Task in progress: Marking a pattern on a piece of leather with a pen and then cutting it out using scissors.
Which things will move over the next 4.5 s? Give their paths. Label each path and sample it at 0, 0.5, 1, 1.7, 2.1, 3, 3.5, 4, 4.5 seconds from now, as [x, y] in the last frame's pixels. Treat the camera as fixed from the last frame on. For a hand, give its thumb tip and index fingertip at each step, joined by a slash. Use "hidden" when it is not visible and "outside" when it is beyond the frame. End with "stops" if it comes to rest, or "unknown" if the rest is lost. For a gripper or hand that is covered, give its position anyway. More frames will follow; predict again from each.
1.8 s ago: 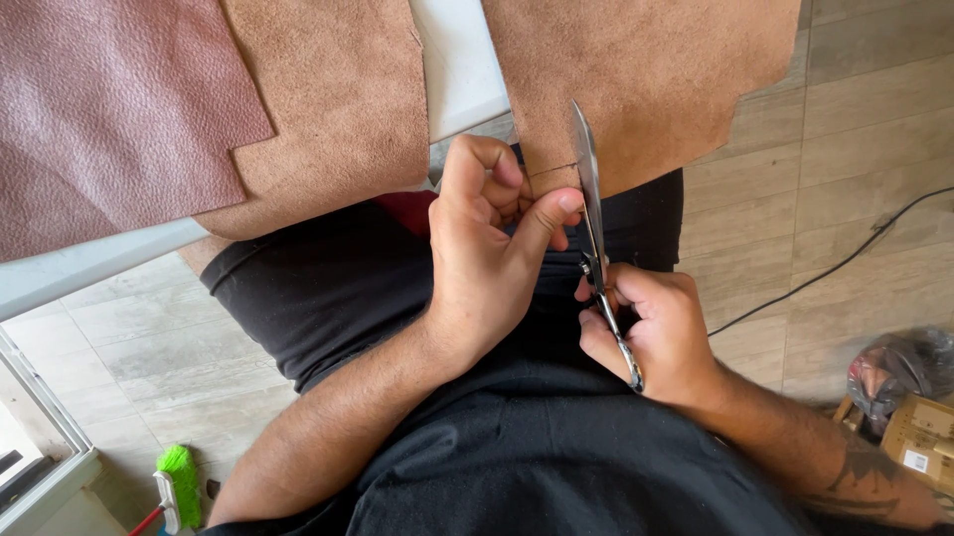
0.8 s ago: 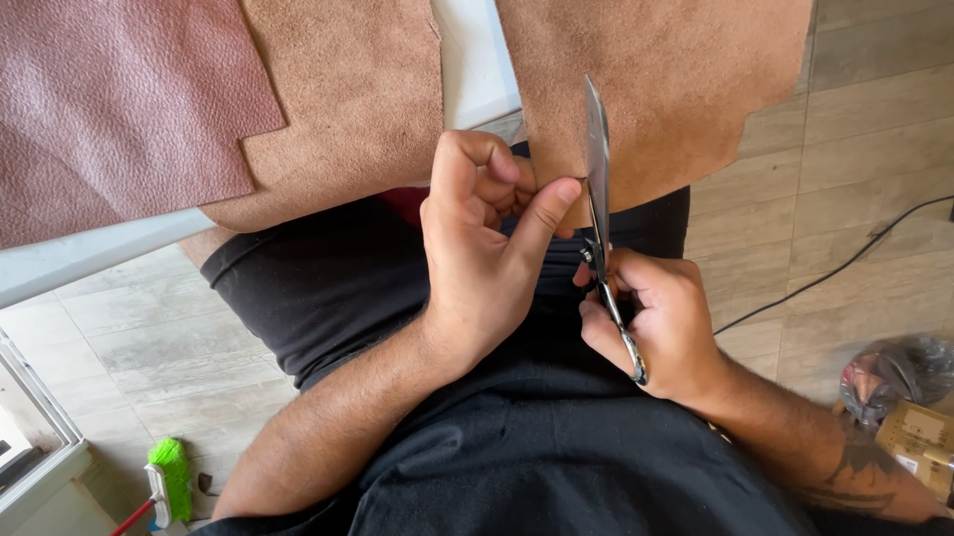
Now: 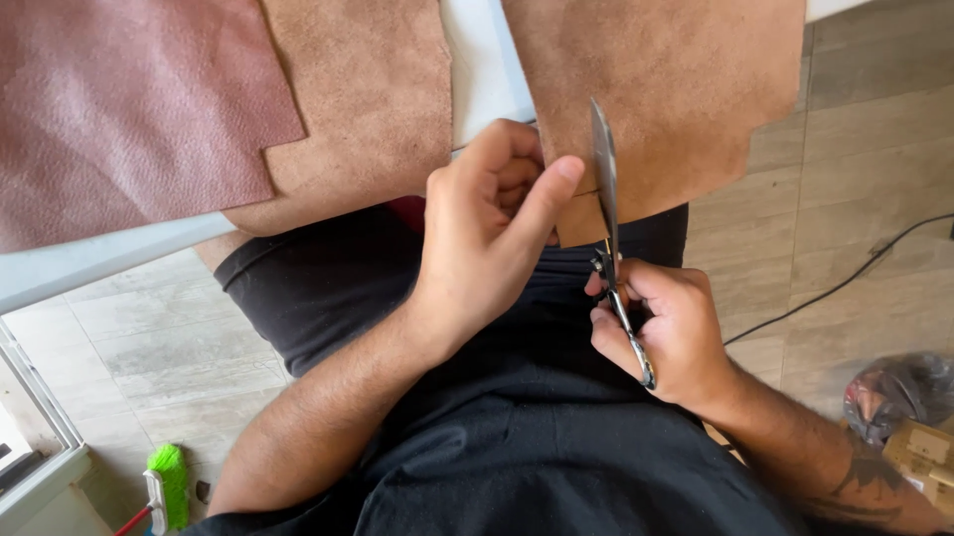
large metal scissors: [610, 255] [617, 249] [642, 294] [662, 283] [648, 247] stops
tan suede panel with marked corner notches: [656, 89] [659, 91] outside [461, 18] [481, 50] [494, 80] [491, 84] [496, 87] [504, 85]
left hand: [574, 165]/[539, 188] [577, 170]/[536, 214] [608, 12]/[539, 104] [606, 135]/[611, 162] [628, 167]/[624, 182] [638, 186]/[630, 201] [632, 185]/[625, 199] [637, 197]/[629, 214] [641, 197]/[634, 219]
right hand: [599, 311]/[593, 299] [597, 310]/[593, 290] [625, 346]/[615, 323] [638, 336]/[630, 309] [621, 301]/[616, 281] [613, 288]/[615, 280] [615, 301]/[612, 290] [612, 286]/[611, 275] [607, 295]/[608, 285]

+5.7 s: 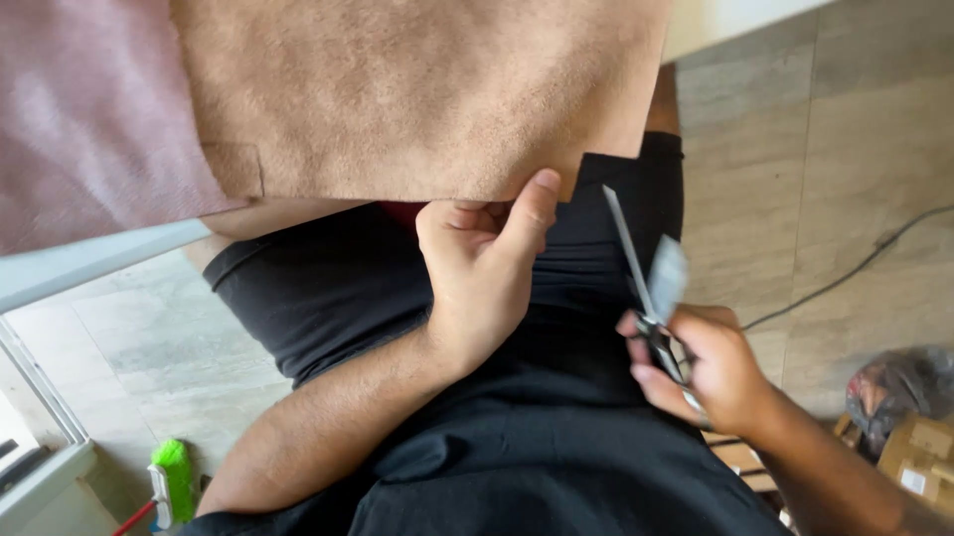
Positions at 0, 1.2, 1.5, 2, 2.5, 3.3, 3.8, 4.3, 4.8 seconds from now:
large metal scissors: [654, 319] [934, 90] [778, 199] [691, 284] [597, 287] [556, 281] [559, 284] [560, 286] [548, 276]
tan suede panel with marked corner notches: [417, 77] [355, 39] [393, 30] outside outside [570, 50] [569, 64] [566, 73] [559, 79]
left hand: [548, 174]/[545, 227] [702, 13]/outside [427, 188]/[439, 172] [585, 262]/[574, 239] [434, 169]/[438, 203] [478, 222]/[473, 263] [478, 221]/[471, 264] [476, 223]/[470, 266] [477, 230]/[468, 278]
right hand: [632, 366]/[626, 333] outside/[877, 85] [705, 239]/[729, 202] [645, 342]/[646, 306] [590, 354]/[581, 328] [543, 345]/[555, 334] [548, 344]/[555, 327] [557, 337]/[553, 327] [535, 337]/[546, 327]

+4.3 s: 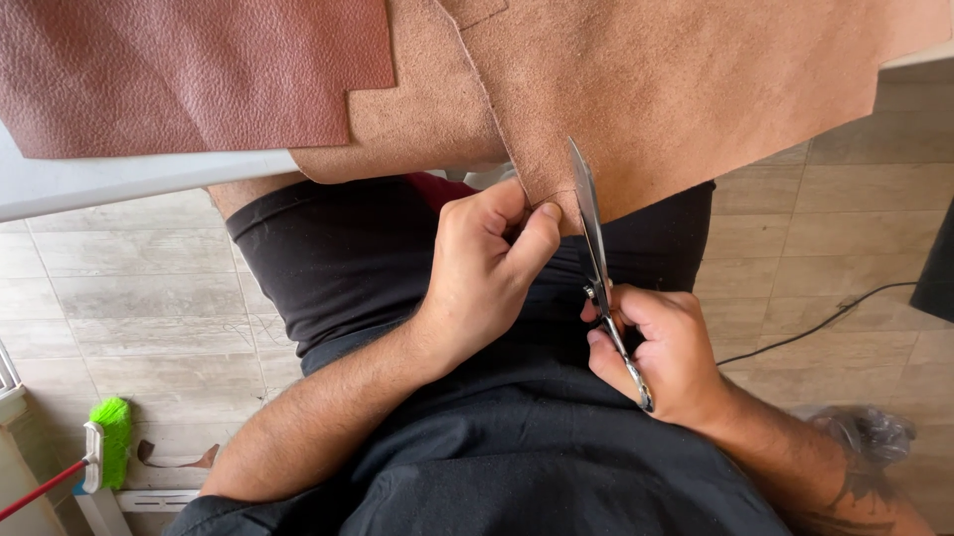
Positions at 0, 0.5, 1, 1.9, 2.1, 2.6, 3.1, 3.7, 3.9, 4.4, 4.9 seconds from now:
large metal scissors: [602, 281] [599, 268] [596, 269] [595, 263] [608, 278] [729, 310] [722, 264] [736, 248] [732, 254] [724, 259] [744, 240]
tan suede panel with marked corner notches: [678, 71] [675, 75] [670, 76] [671, 78] [674, 79] [736, 27] [723, 38] [719, 57] [718, 61] [719, 62] [704, 72]
left hand: [547, 203]/[531, 245] [549, 210]/[531, 255] [547, 211]/[529, 258] [552, 218]/[528, 257] [558, 182]/[524, 241] [764, 152]/[737, 216] [762, 172]/[745, 207] [771, 191]/[746, 222] [766, 196]/[743, 226] [774, 197]/[748, 229] [758, 199]/[730, 237]
right hand: [592, 329]/[589, 320] [579, 325]/[588, 317] [575, 322]/[590, 320] [584, 311]/[596, 310] [601, 332]/[597, 312] [691, 357]/[692, 338] [687, 301]/[686, 279] [700, 292]/[699, 280] [697, 296]/[696, 286] [690, 303]/[688, 288] [701, 282]/[701, 268]

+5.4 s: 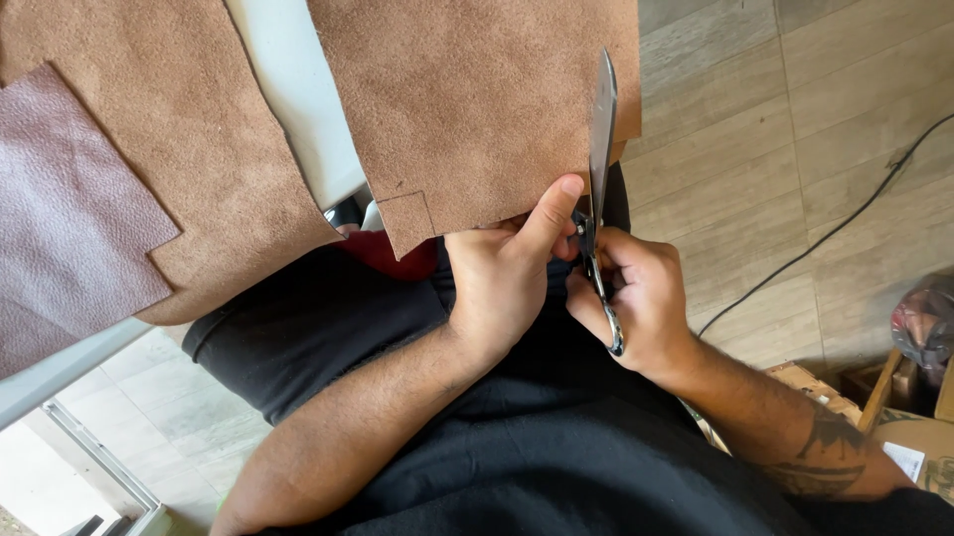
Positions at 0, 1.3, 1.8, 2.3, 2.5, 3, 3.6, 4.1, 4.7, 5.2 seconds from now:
large metal scissors: [593, 220] outside outside outside [773, 113] [643, 308] [590, 268] [591, 267] [591, 272] [585, 261]
tan suede panel with marked corner notches: [480, 82] [435, 42] [429, 45] [429, 45] outside outside [578, 46] [582, 75] [582, 91] [581, 97]
left hand: [579, 181]/[574, 228] [546, 160]/[524, 163] [598, 223]/[583, 246] [426, 24]/outside [356, 186]/[329, 151] [462, 215]/[476, 207] [544, 195]/[530, 257] [544, 198]/[529, 264] [542, 202]/[525, 270] [544, 209]/[525, 276]
right hand: [568, 275]/[566, 263] [487, 37]/outside unknown

